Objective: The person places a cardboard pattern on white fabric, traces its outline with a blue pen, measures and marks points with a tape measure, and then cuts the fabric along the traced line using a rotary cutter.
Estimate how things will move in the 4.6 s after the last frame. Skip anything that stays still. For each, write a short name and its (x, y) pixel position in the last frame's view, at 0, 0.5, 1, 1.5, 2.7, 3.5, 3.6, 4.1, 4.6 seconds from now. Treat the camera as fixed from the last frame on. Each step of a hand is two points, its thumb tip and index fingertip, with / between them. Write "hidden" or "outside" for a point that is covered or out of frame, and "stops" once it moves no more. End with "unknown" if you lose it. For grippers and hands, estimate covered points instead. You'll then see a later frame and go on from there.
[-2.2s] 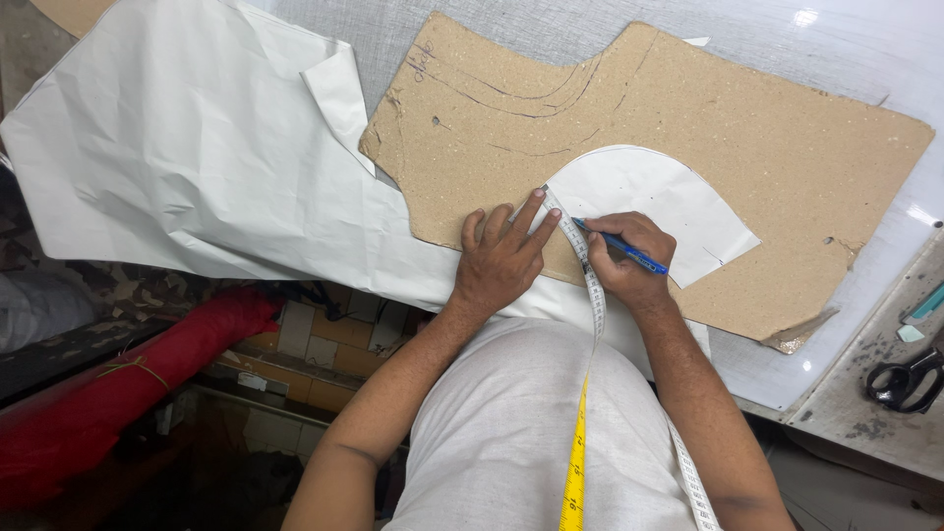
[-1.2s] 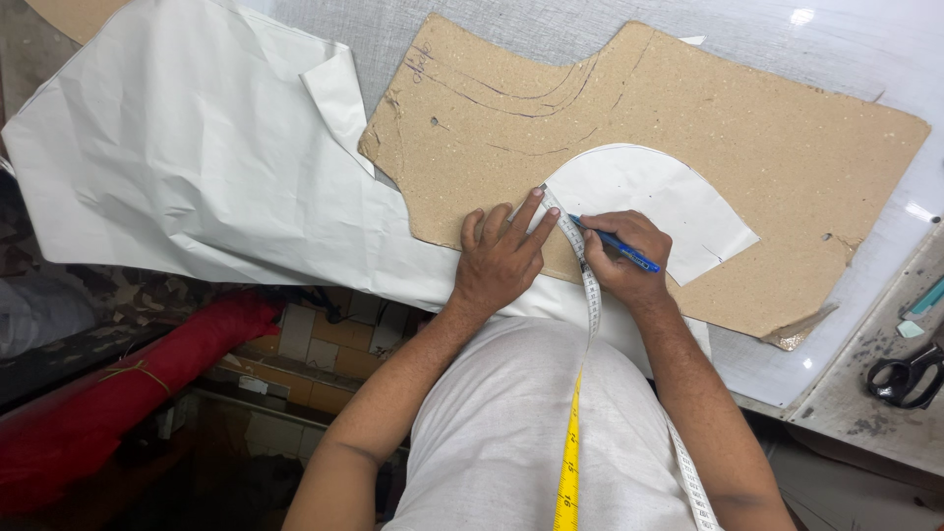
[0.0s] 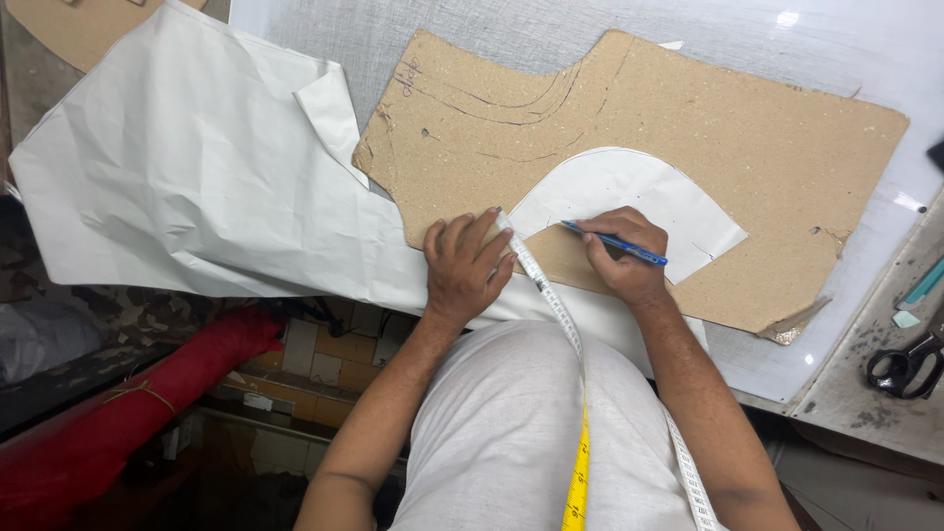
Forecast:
blue pen: (617, 243) (603, 247) (607, 244) (615, 236) (616, 249) (615, 247) (617, 246) (628, 232) (639, 221)
left hand: (515, 256)/(509, 234) (541, 228)/(545, 204) (543, 230)/(542, 203) (541, 230)/(542, 202) (553, 242)/(566, 191) stops
right hand: (589, 236)/(584, 228) (580, 239)/(577, 232) (584, 232)/(580, 224) (594, 222)/(591, 214) (601, 242)/(600, 235) (598, 238)/(599, 232) (601, 237)/(601, 230) (613, 223)/(614, 215) (624, 209)/(628, 201)

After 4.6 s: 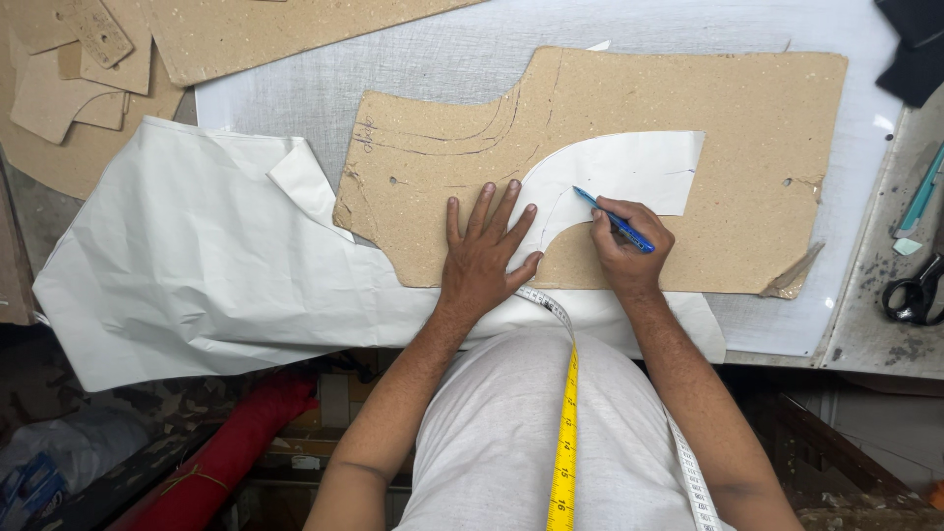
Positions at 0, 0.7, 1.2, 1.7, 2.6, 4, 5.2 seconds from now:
blue pen: (615, 220) (624, 210) (614, 198) (616, 191) (658, 164) (667, 143) (690, 254)
curved white fabric piece: (590, 173) (572, 160) (580, 161) (580, 157) (580, 157) (580, 157) (558, 165)
left hand: (540, 258)/(534, 210) (549, 273)/(529, 221) (552, 213)/(546, 164) (550, 214)/(543, 166) (548, 213)/(541, 164) (546, 211)/(550, 166) (562, 219)/(539, 167)
right hand: (598, 212)/(600, 203) (609, 201)/(609, 192) (600, 190)/(598, 180) (601, 187)/(600, 177) (643, 155)/(643, 143) (652, 136)/(653, 126) (670, 238)/(668, 214)

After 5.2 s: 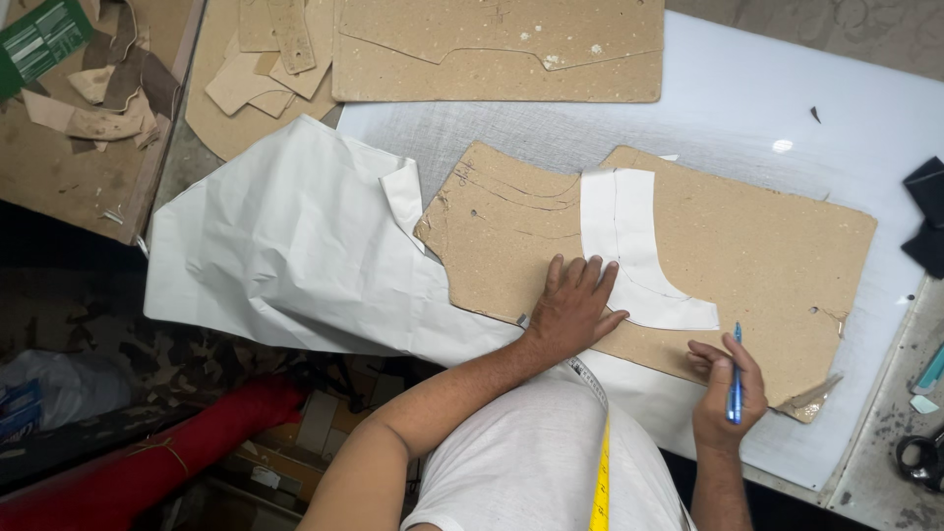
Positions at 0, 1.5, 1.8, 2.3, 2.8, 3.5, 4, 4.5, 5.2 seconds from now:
blue pen: (736, 376) (626, 325) (626, 323) (627, 331) (632, 330) stops
curved white fabric piece: (625, 270) (643, 304) (640, 298) (649, 303) stops
white and yellow tape measure: (602, 398) (579, 398) (520, 389) (484, 329) (453, 312) (465, 317) (456, 316) (453, 316) (450, 306)
left hand: (620, 316)/(609, 267) (518, 295)/(520, 275) (488, 258)/(488, 249) (458, 182)/(457, 176) (470, 166)/(476, 157) (480, 187)/(483, 162) (472, 183)/(484, 161) (464, 188)/(483, 162) unknown
right hand: (718, 357)/(720, 336) (611, 325)/(604, 308) (619, 325)/(607, 309) (610, 328)/(605, 317) (615, 325)/(610, 318) stops

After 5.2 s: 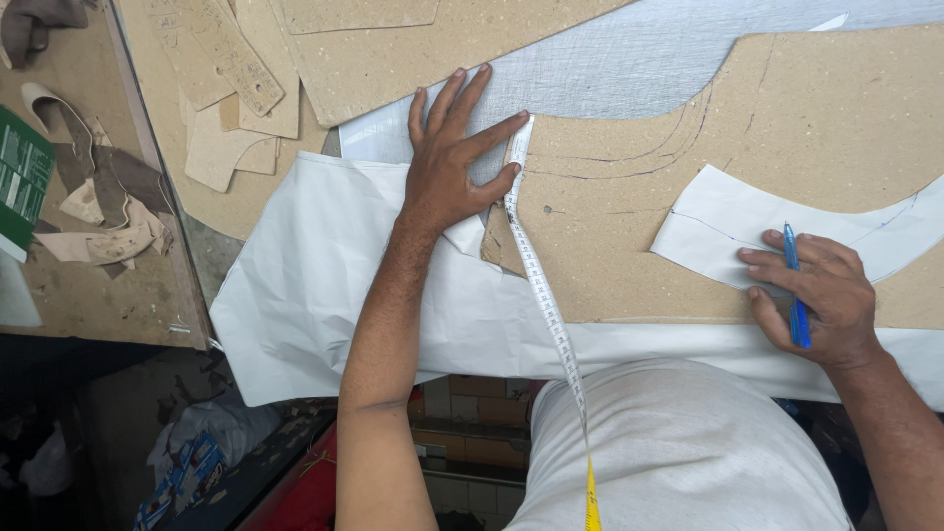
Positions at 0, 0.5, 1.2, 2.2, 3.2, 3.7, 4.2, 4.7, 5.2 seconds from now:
blue pen: (795, 286) (784, 287) (773, 282) (794, 278) (817, 291) (819, 287) (817, 288) (792, 305) (758, 282)
white and yellow tape measure: (536, 317) (531, 310) (511, 308) (690, 384) (671, 383) (675, 376) (678, 378) (681, 380) (689, 384)
right hand: (759, 284)/(755, 280) (752, 290)/(745, 276) (745, 288)/(740, 273) (767, 282)/(768, 266) (784, 293)/(777, 280) (792, 289)/(777, 280) (800, 283)/(777, 279) (757, 290)/(747, 272) (721, 279)/(721, 266)

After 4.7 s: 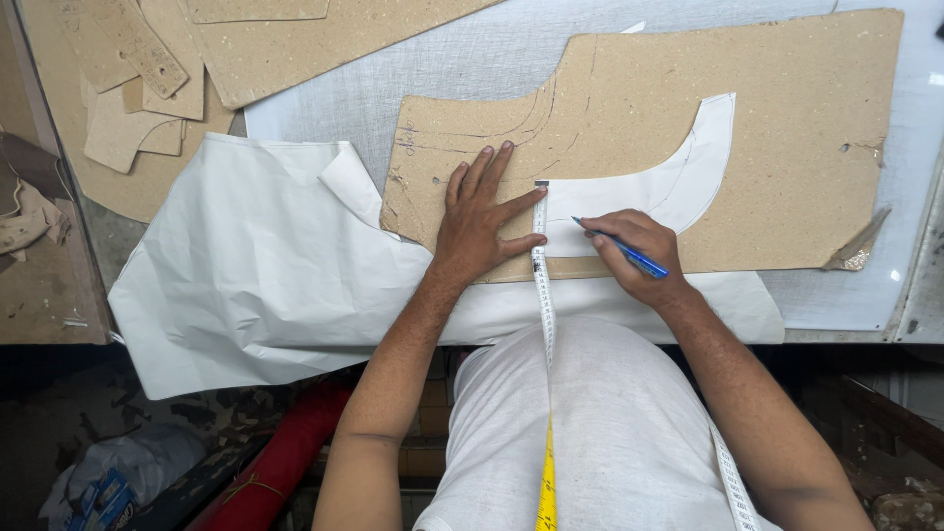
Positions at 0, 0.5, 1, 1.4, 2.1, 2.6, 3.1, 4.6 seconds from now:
blue pen: (622, 248) (597, 232) (596, 233) (596, 234) (617, 230) (695, 206) (690, 227) (672, 234)
white and yellow tape measure: (549, 327) (555, 330) (547, 328) (545, 330) (550, 328) (600, 320) (607, 306) (615, 311)
left hand: (546, 248)/(542, 197) (547, 249)/(543, 198) (547, 249)/(543, 198) (547, 250)/(542, 199) (549, 250)/(544, 198) (616, 248)/(614, 196) (615, 238)/(606, 186) (616, 238)/(612, 186)
right hand: (596, 238)/(587, 224) (570, 233)/(567, 221) (569, 231)/(568, 222) (570, 231)/(569, 223) (587, 234)/(585, 229) (672, 209)/(672, 205) (657, 221)/(656, 217) (643, 222)/(646, 217)

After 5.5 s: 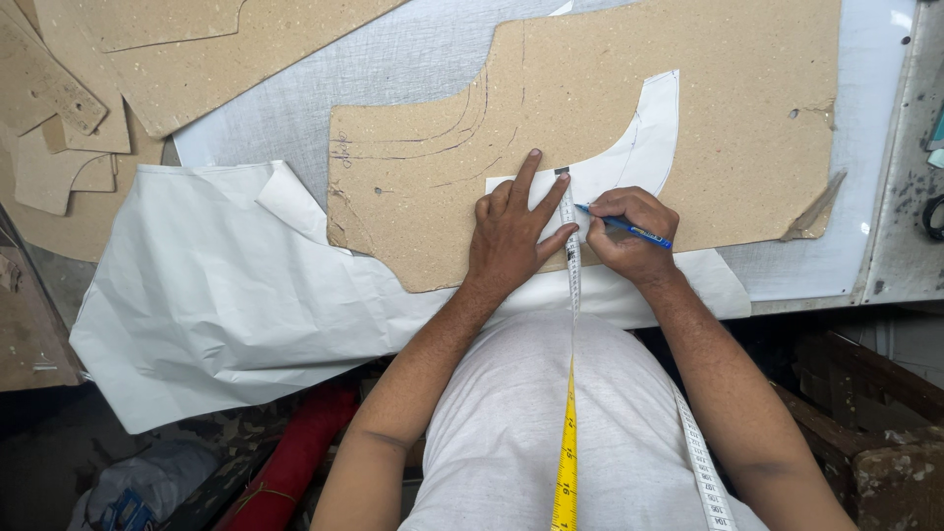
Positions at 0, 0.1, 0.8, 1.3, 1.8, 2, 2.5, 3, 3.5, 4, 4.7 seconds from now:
blue pen: (624, 226) (625, 226) (634, 213) (629, 209) (629, 206) (629, 207) (631, 207) (634, 207) (625, 228) (621, 224) (614, 223)
white and yellow tape measure: (575, 307) (578, 309) (542, 338) (541, 338) (543, 339) (541, 340) (542, 340) (540, 336) (527, 334) (544, 330) (538, 313)
left hand: (574, 233)/(564, 181) (574, 234)/(565, 182) (493, 272)/(483, 227) (493, 275)/(488, 231) (494, 272)/(488, 228) (495, 271)/(488, 227) (496, 273)/(490, 229) (497, 272)/(494, 229) (501, 267)/(496, 220) (525, 259)/(519, 212) (519, 234)/(525, 195)
right hand: (596, 215)/(598, 211) (596, 215)/(598, 212) (614, 196)/(600, 183) (609, 194)/(598, 180) (605, 193)/(598, 180) (605, 195)/(598, 180) (608, 195)/(601, 178) (617, 194)/(606, 176) (611, 218)/(601, 200) (605, 215)/(597, 200) (594, 223)/(598, 188)

